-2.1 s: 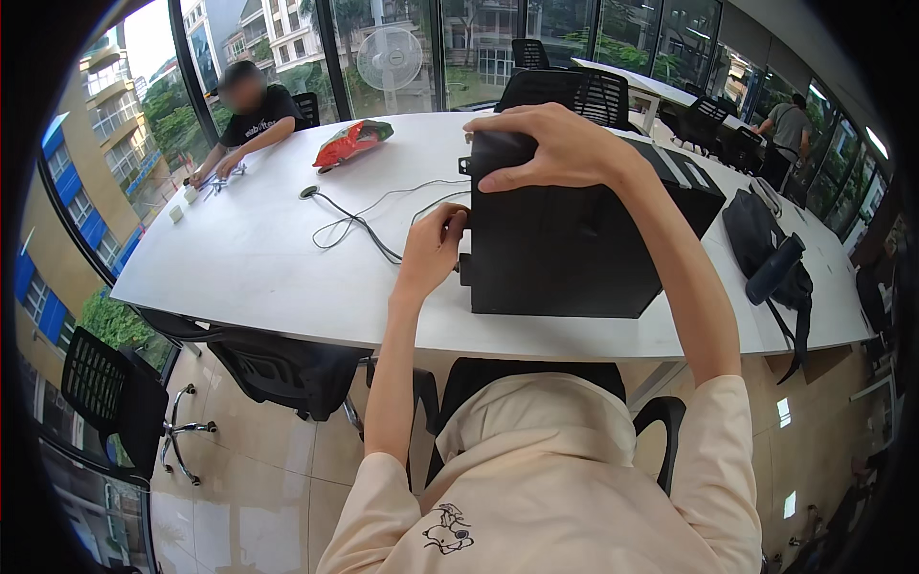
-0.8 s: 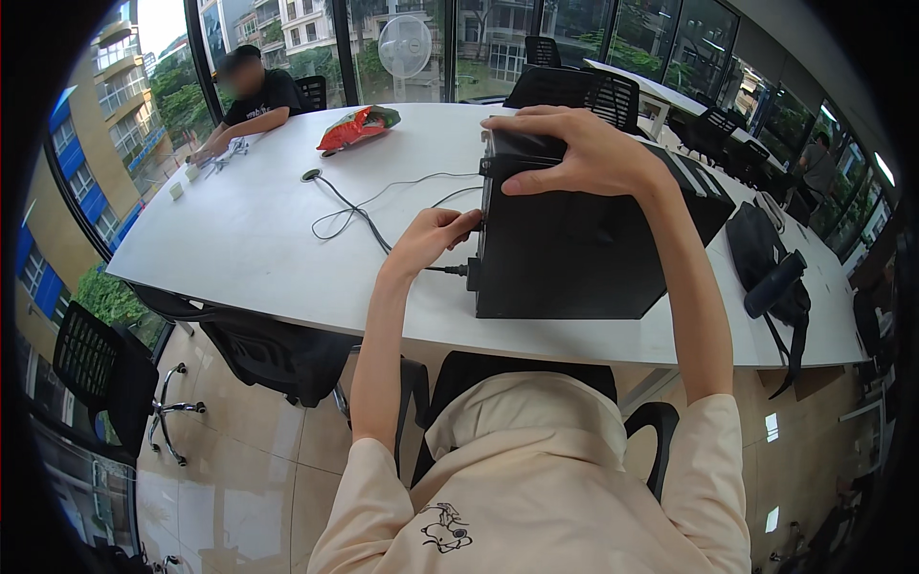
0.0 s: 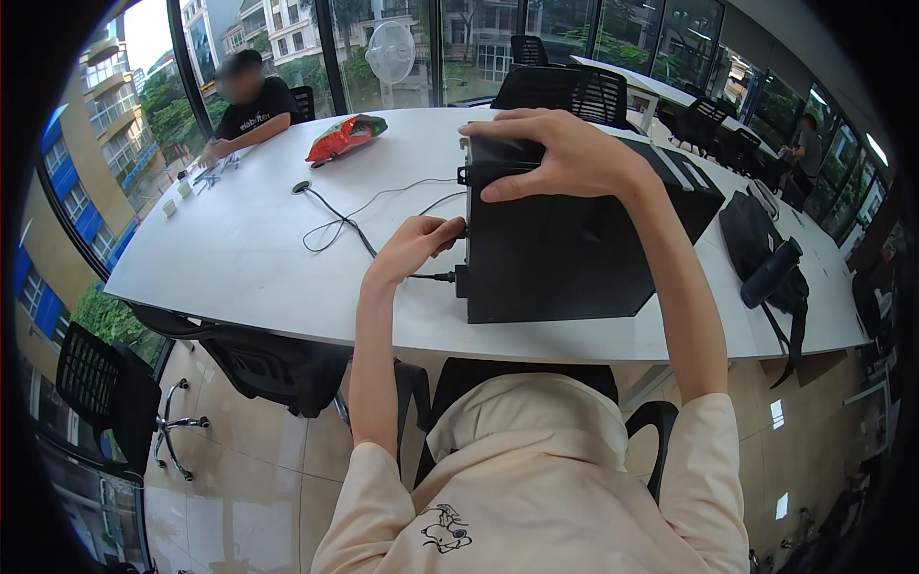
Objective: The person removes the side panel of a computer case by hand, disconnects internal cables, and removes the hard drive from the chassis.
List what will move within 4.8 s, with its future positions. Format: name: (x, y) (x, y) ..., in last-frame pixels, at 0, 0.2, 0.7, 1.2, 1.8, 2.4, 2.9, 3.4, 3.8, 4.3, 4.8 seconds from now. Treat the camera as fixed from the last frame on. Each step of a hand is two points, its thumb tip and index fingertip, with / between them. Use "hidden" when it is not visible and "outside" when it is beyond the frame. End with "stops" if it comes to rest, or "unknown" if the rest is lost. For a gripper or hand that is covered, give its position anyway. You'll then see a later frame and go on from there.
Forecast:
thick black USB cable: (447, 241) (445, 241) (446, 240) (450, 239) (409, 282) (409, 324) stops
left hand: (462, 219)/(448, 252) (461, 220)/(448, 251) (461, 220)/(451, 250) (460, 219)/(443, 251) (427, 234)/(419, 243) (459, 230)/(465, 230) (455, 232)/(459, 229) (457, 231)/(457, 230) (457, 230)/(458, 228) (456, 230)/(456, 229) (449, 232)/(455, 228)

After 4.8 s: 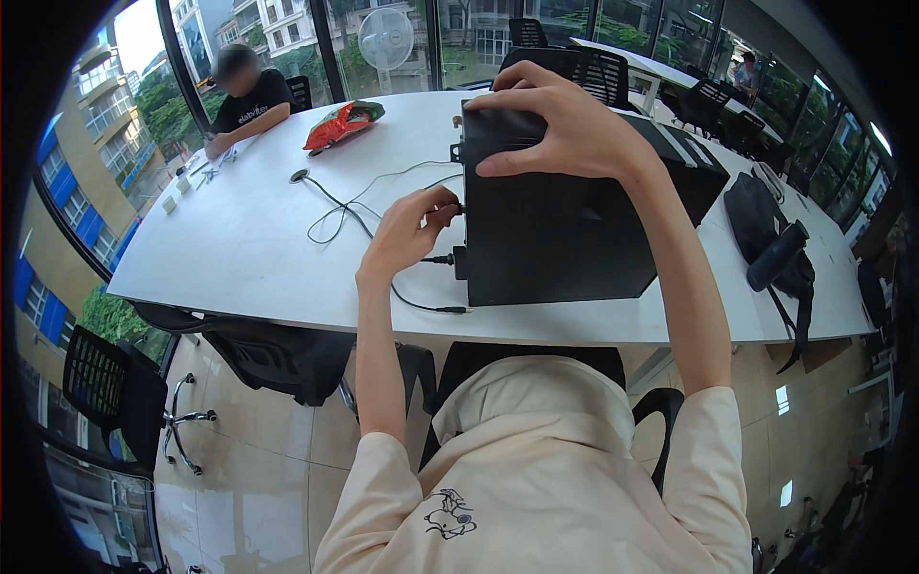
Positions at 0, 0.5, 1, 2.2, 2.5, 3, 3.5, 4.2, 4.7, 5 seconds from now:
thin black USB cable: (435, 182) (430, 185) (415, 191) (407, 194) stops
left hand: (447, 212)/(452, 208) (448, 211)/(450, 207) (396, 218)/(398, 207) (456, 257)/(461, 262) (456, 256)/(459, 264) stops
right hand: (485, 178)/(479, 109) (490, 175)/(485, 107) (488, 176)/(485, 109) (487, 167)/(494, 97) stops

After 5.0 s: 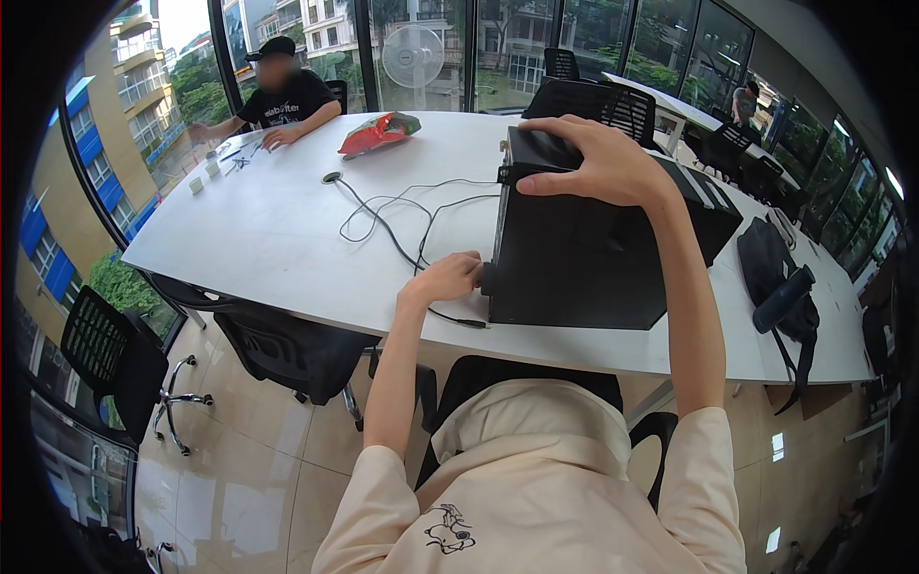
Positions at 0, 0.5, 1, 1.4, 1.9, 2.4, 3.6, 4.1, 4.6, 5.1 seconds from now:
left hand: (481, 268)/(477, 285) (479, 271)/(478, 288) (481, 271)/(475, 287) (480, 269)/(476, 285) (479, 268)/(476, 283) (476, 267)/(475, 279) (475, 271)/(473, 284) (475, 267)/(465, 284) (462, 246)/(459, 251) (487, 267)/(489, 260)
right hand: (529, 192)/(535, 127) (529, 192)/(557, 122) (528, 192)/(553, 131) stops

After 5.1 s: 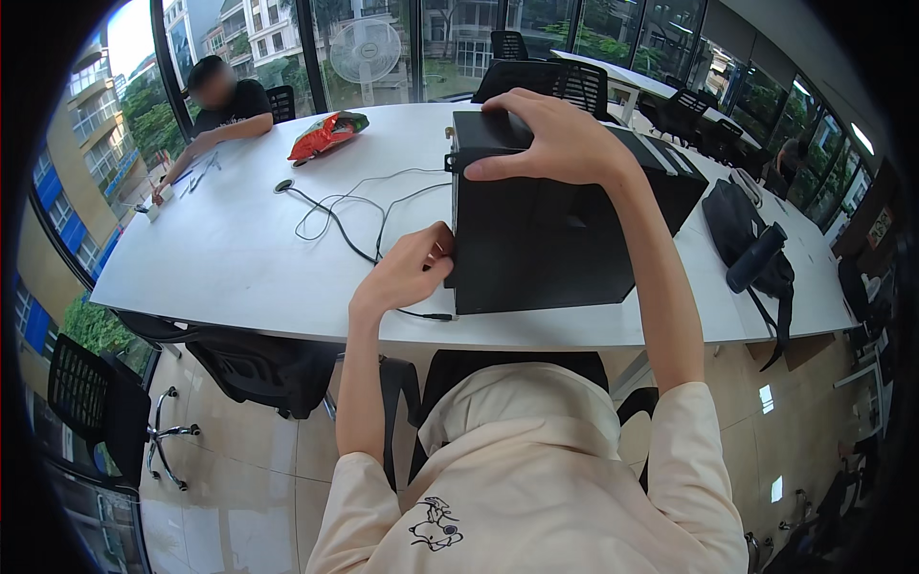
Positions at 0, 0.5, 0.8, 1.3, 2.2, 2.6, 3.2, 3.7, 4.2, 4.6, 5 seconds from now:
computer case side panel: (554, 234) (554, 234) (564, 234) (564, 233) (573, 226) (569, 226) (580, 321) (577, 354) (693, 415) (726, 378) (692, 333)
left hand: (444, 258)/(445, 251) (499, 242)/(453, 199) (549, 225)/(453, 174) (552, 219)/(454, 169) (550, 210)/(449, 172) (550, 221)/(447, 181) (483, 337)/(483, 323) (460, 393)/(472, 363) (595, 434)/(615, 429) (671, 395)/(694, 391) (640, 353)/(663, 346)
right hand: (475, 179)/(500, 113) (476, 178)/(493, 110) (471, 178)/(489, 113) (478, 172)/(487, 106) (651, 231)/(681, 199) (650, 237)/(680, 204) (650, 321)/(650, 309) (659, 342)/(657, 330) (807, 390)/(765, 377) (809, 377)/(786, 375) (774, 368)/(750, 343)

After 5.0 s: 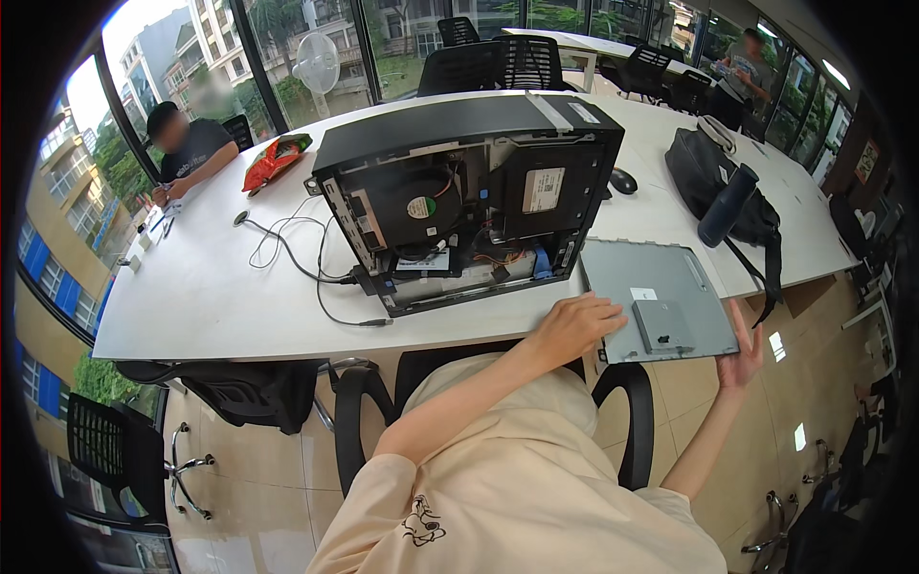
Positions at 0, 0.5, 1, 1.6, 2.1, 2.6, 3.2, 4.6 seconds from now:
computer case side panel: (658, 300) (643, 288) (643, 266) (655, 264) stops
black drive in caddy with white label: (541, 189) (541, 189) (541, 189) (541, 189) (541, 189) (541, 189) (541, 189) (562, 274)
left hand: (597, 329)/(621, 320) (603, 356)/(605, 300) (617, 330)/(615, 292) (391, 268)/(371, 252) (395, 224)/(362, 191) (404, 230)/(390, 221) (480, 182)/(468, 173) (478, 245)/(472, 235)
right hand: (760, 326)/(730, 301) (716, 316)/(710, 304) (729, 316)/(732, 316) (625, 253)/(635, 220) (577, 206)/(576, 196) (564, 208)/(565, 197) (554, 208)/(562, 192) (562, 303)/(572, 278)

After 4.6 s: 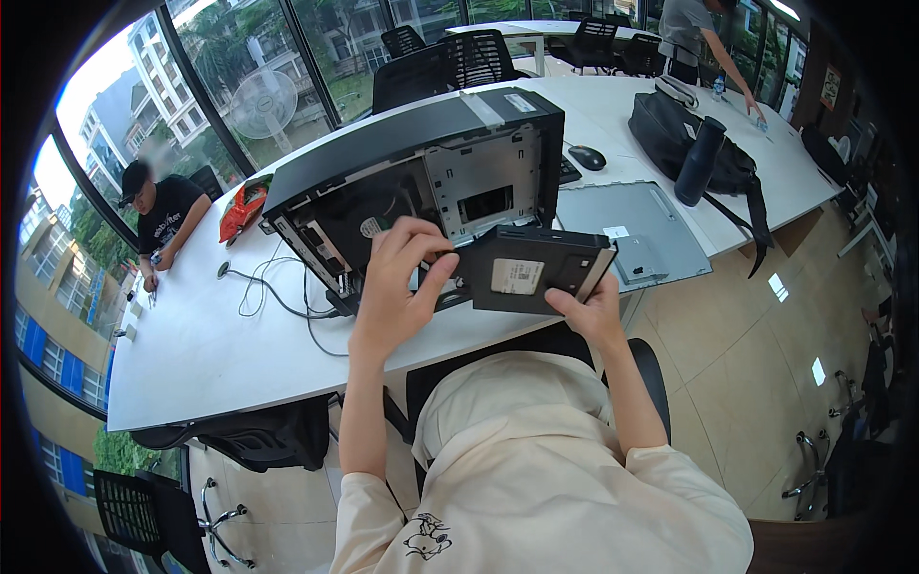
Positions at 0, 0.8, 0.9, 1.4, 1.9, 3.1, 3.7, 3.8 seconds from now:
black drive in caddy with white label: (534, 270) (559, 272) (560, 270) (548, 268) (554, 267) (558, 265) (548, 273) (595, 248)
black SATA data cable: (451, 251) (457, 301) (458, 297) (446, 301) (451, 306) (441, 316) (439, 323) (408, 317)
left hand: (444, 257)/(436, 249) (502, 289)/(497, 313) (500, 284)/(495, 309) (491, 288)/(485, 318) (499, 298)/(493, 313) (494, 305)/(493, 312) (480, 288)/(475, 306) (461, 280)/(456, 301)
right hand: (544, 296)/(549, 269) (582, 284)/(580, 269) (584, 279)/(581, 264) (571, 277)/(568, 264) (575, 277)/(570, 261) (579, 278)/(573, 262) (574, 278)/(570, 267) (614, 261)/(610, 248)

